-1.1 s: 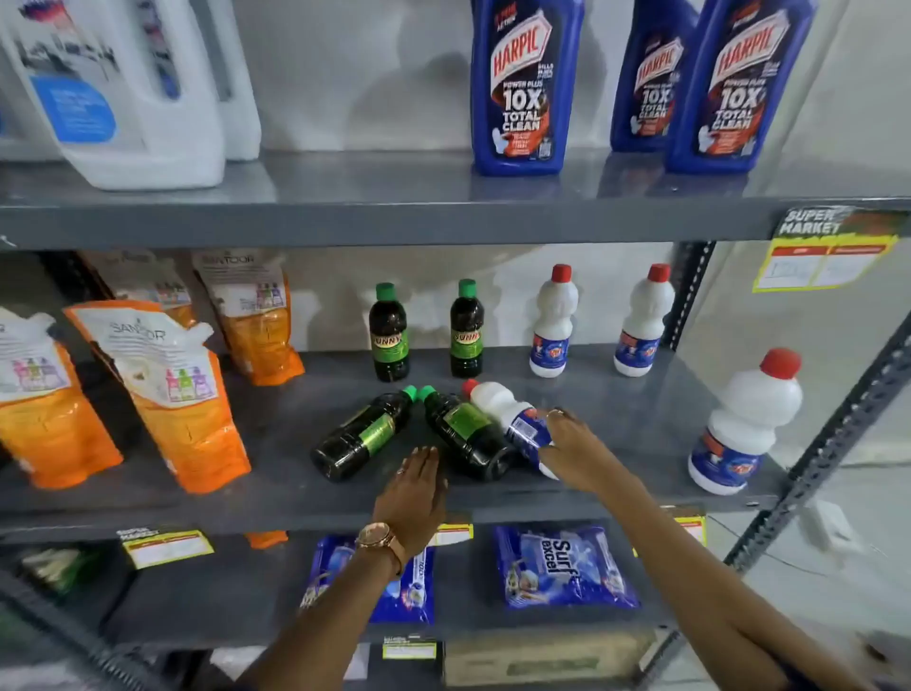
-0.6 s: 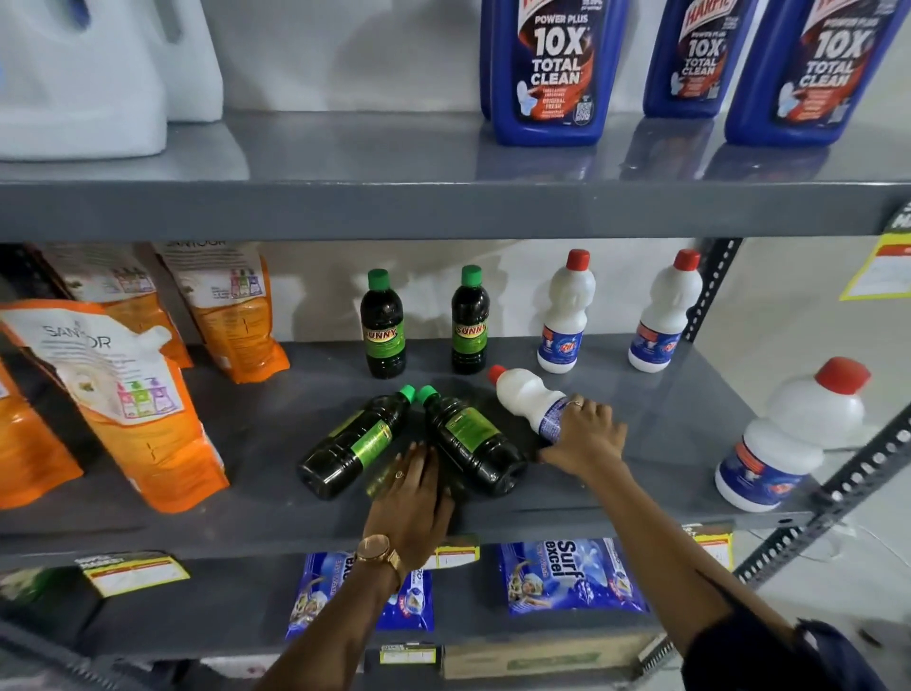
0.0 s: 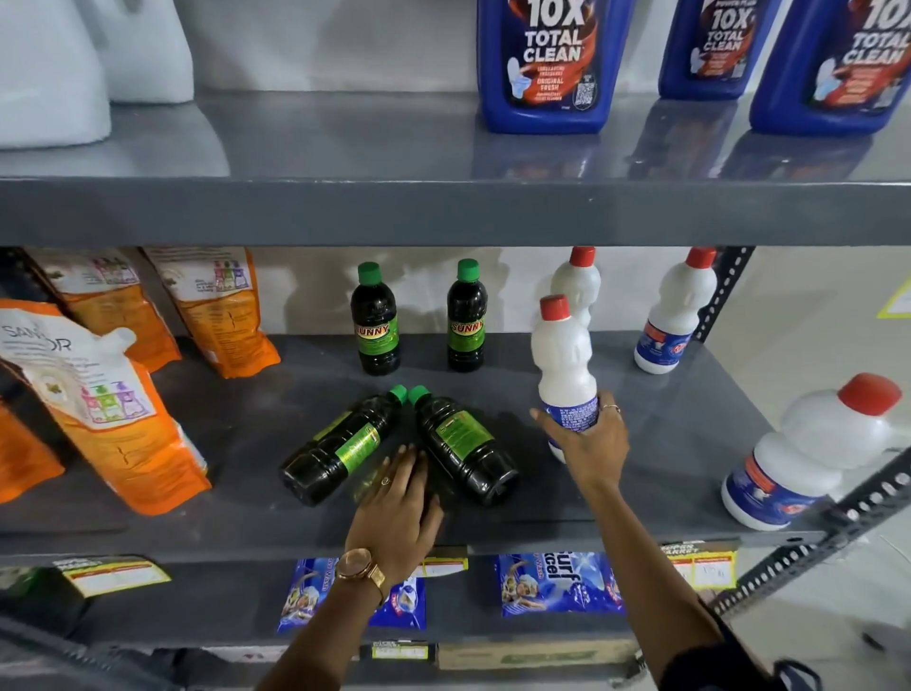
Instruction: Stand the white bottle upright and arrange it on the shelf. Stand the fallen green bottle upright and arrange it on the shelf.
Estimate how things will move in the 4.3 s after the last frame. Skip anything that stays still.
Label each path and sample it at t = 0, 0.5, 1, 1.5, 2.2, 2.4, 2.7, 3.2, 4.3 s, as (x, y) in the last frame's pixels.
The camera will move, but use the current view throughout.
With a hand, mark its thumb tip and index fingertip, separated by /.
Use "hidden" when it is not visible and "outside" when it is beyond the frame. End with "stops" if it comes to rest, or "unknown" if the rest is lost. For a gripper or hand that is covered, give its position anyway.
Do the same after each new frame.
white bottle with red cap: (567, 378) (580, 381) (583, 384) (582, 388) (588, 400) (610, 431) (629, 465) (625, 475) (625, 475)
dark Sunny bottle with green cap: (465, 446) (465, 446) (465, 446) (465, 446) (465, 446) (465, 446) (465, 446) (465, 446) (471, 391)
left hand: (435, 500)/(420, 465) (435, 498)/(421, 465) (435, 500)/(420, 467) (434, 499)/(421, 468) (433, 500)/(419, 470) (433, 502)/(419, 471) (432, 503)/(419, 471) (431, 518)/(419, 461) (272, 485)/(276, 450)
right hand: (536, 410)/(578, 394) (548, 430)/(589, 389) (547, 433)/(593, 398) (543, 433)/(594, 408) (548, 450)/(590, 423) (561, 485)/(612, 454) (573, 518)/(624, 485) (574, 562)/(622, 545) (441, 410)/(498, 389)

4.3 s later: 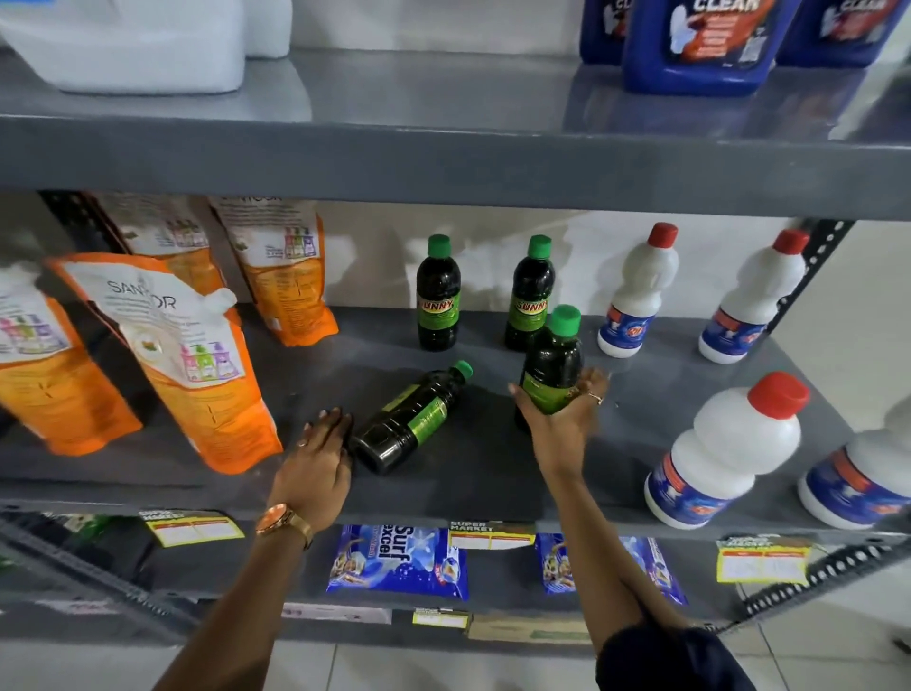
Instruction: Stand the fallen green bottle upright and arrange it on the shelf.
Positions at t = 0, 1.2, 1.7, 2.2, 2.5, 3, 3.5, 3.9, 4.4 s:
dark Sunny bottle with green cap: (549, 370) (563, 448) stops
dark Sunny bottle with green cap: (411, 417) (411, 417) (411, 417) (455, 434) (443, 385) (442, 377) (447, 384) (442, 393) (440, 436)
left hand: (343, 452)/(343, 419) (344, 450)/(343, 413) (345, 452)/(345, 415) (380, 479)/(381, 448) (341, 461)/(343, 422) (345, 465)/(345, 421) (344, 463)/(344, 421) (343, 452)/(342, 413) (345, 447)/(344, 413)
right hand: (514, 388)/(573, 370) (515, 491)/(573, 458) (482, 569)/(512, 541) (426, 407)/(466, 448) (407, 394)/(439, 389) (398, 419)/(460, 375) (396, 427)/(466, 389) (404, 450)/(438, 417) (398, 505)/(443, 459)

